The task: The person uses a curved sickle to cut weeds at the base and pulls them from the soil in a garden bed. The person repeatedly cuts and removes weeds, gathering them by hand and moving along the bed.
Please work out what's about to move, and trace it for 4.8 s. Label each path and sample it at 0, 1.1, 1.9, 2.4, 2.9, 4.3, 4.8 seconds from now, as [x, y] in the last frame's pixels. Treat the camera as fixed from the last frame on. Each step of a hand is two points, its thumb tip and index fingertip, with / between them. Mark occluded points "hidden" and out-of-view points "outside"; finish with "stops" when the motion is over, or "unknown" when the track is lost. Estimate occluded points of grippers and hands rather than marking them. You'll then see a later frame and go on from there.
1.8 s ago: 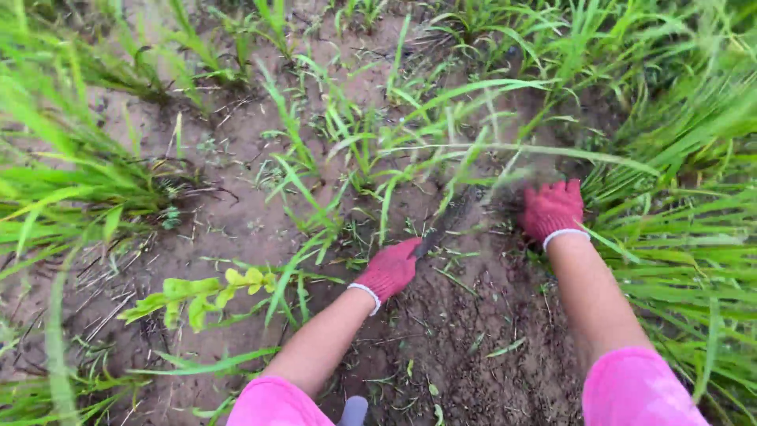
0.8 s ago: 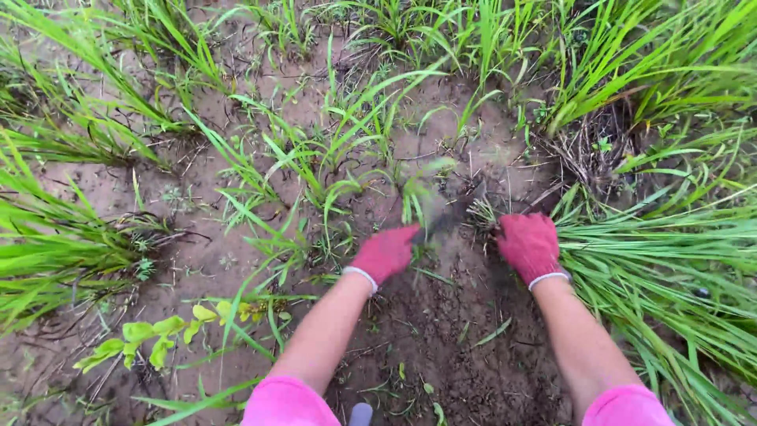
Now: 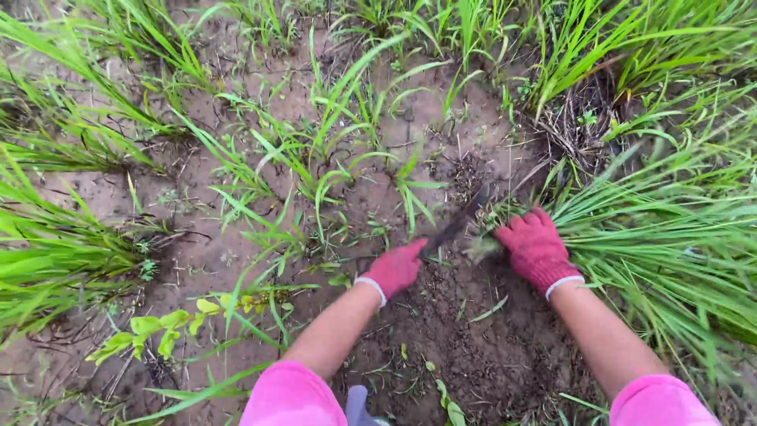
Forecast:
curved sickle: [455, 222] [468, 226] [488, 106] [452, 180] [512, 190] [534, 241] [555, 202]
bundle of long grass weeds: [633, 231] [644, 238] [702, 291] [744, 356] outside [695, 276] [713, 284]
left hand: [417, 251]/[423, 241] [424, 261]/[433, 247] [441, 183]/[445, 157] [435, 253]/[438, 235] [470, 222]/[477, 200] [500, 290]/[501, 265] [532, 224]/[521, 230]
right hand: [511, 242]/[501, 233] [522, 237]/[523, 235] [589, 280]/[583, 281] [611, 354]/[605, 352] [614, 386]/[610, 380] [580, 218]/[580, 220] [591, 230]/[584, 237]

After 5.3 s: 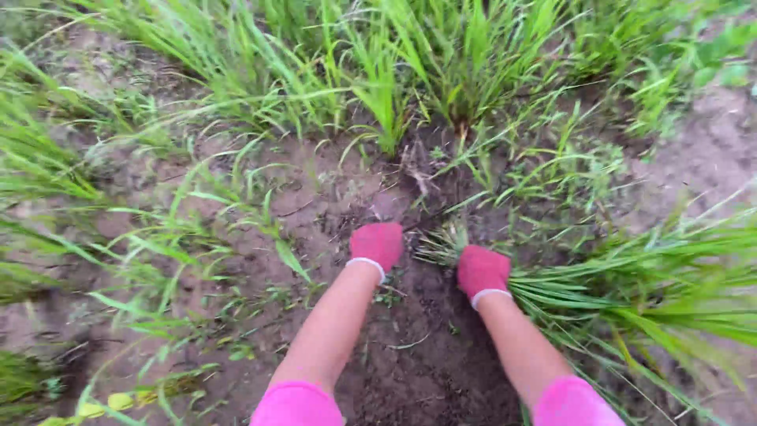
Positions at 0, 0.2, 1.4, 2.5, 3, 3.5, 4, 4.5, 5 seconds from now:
curved sickle: [423, 218] [420, 195] [367, 233] [390, 268] [448, 339] [478, 360] [490, 332] [458, 290] [442, 240]
bundle of long grass weeds: [585, 284] [594, 291] [639, 292] [673, 310] [654, 311] [664, 314] [714, 331] [678, 296] [697, 302]
left hand: [390, 237]/[387, 245] [383, 232]/[384, 241] [396, 285]/[394, 270] [416, 344]/[408, 327] [423, 382]/[425, 359] [456, 383]/[458, 361] [468, 357]/[470, 339] [437, 339]/[436, 322] [449, 300]/[441, 285]
right hand: [470, 259]/[470, 265] [478, 277]/[478, 282] [517, 277]/[527, 287] [578, 343]/[576, 347] [539, 357]/[528, 313] [548, 324]/[550, 328] [597, 356]/[596, 347] [555, 296]/[537, 278] [589, 302]/[586, 289]

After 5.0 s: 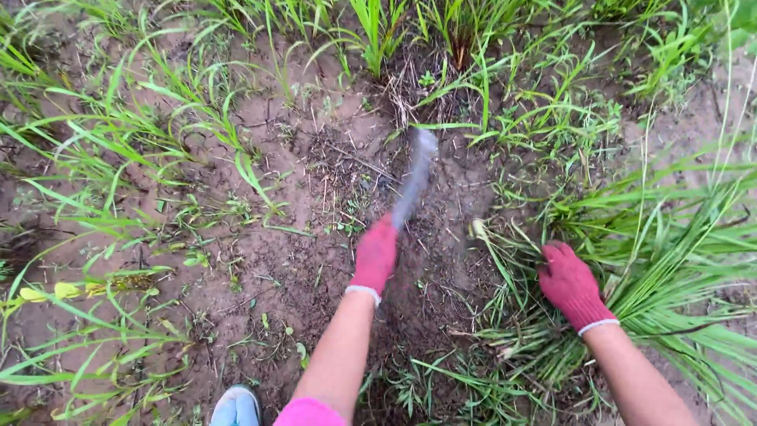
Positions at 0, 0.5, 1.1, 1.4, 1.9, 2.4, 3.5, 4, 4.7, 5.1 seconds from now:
curved sickle: [413, 183] [418, 192] [416, 315] [409, 287] [405, 295] [477, 276] [415, 170] [448, 199] [496, 309] [488, 270]
bundle of long grass weeds: [633, 278] [641, 287] [610, 286] [637, 292] [642, 312] [693, 354] [752, 383] outside stops
left hand: [408, 242]/[404, 227] [415, 249]/[407, 233] [379, 348]/[381, 359] [378, 336]/[381, 339] [366, 339]/[370, 339] [434, 301]/[440, 285] [445, 259]/[441, 237] [411, 260]/[414, 241] [469, 323]/[478, 306] [451, 301]/[454, 283]
right hand: [539, 264]/[541, 251] [539, 260]/[544, 246] [504, 236]/[500, 228] [503, 264]/[508, 252] [515, 269]/[508, 263] [539, 295]/[536, 296] [564, 316]/[559, 312] [543, 279]/[544, 292] [579, 331]/[575, 331] [556, 317]/[559, 322]

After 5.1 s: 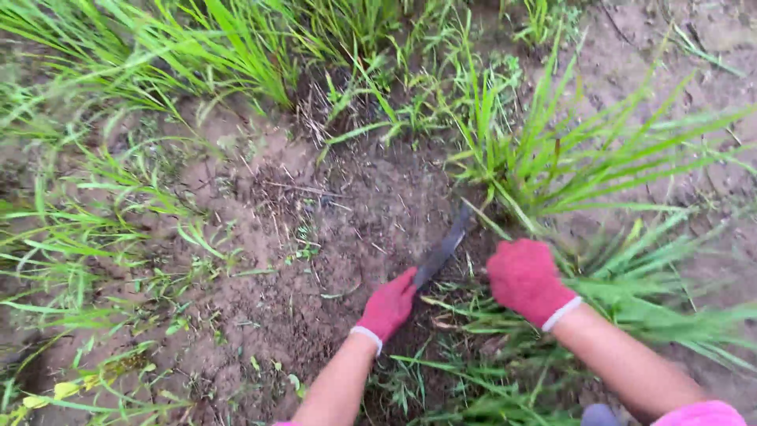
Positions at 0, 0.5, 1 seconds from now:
curved sickle: [442, 248] [341, 118] [460, 205]
bright green grass clump: [532, 172] [591, 224] [617, 268]
left hand: [415, 288]/[416, 270] [374, 194]/[362, 176] [428, 222]/[429, 202]
right hand: [507, 274]/[509, 277] [491, 203]/[490, 210] [506, 217]/[507, 221]

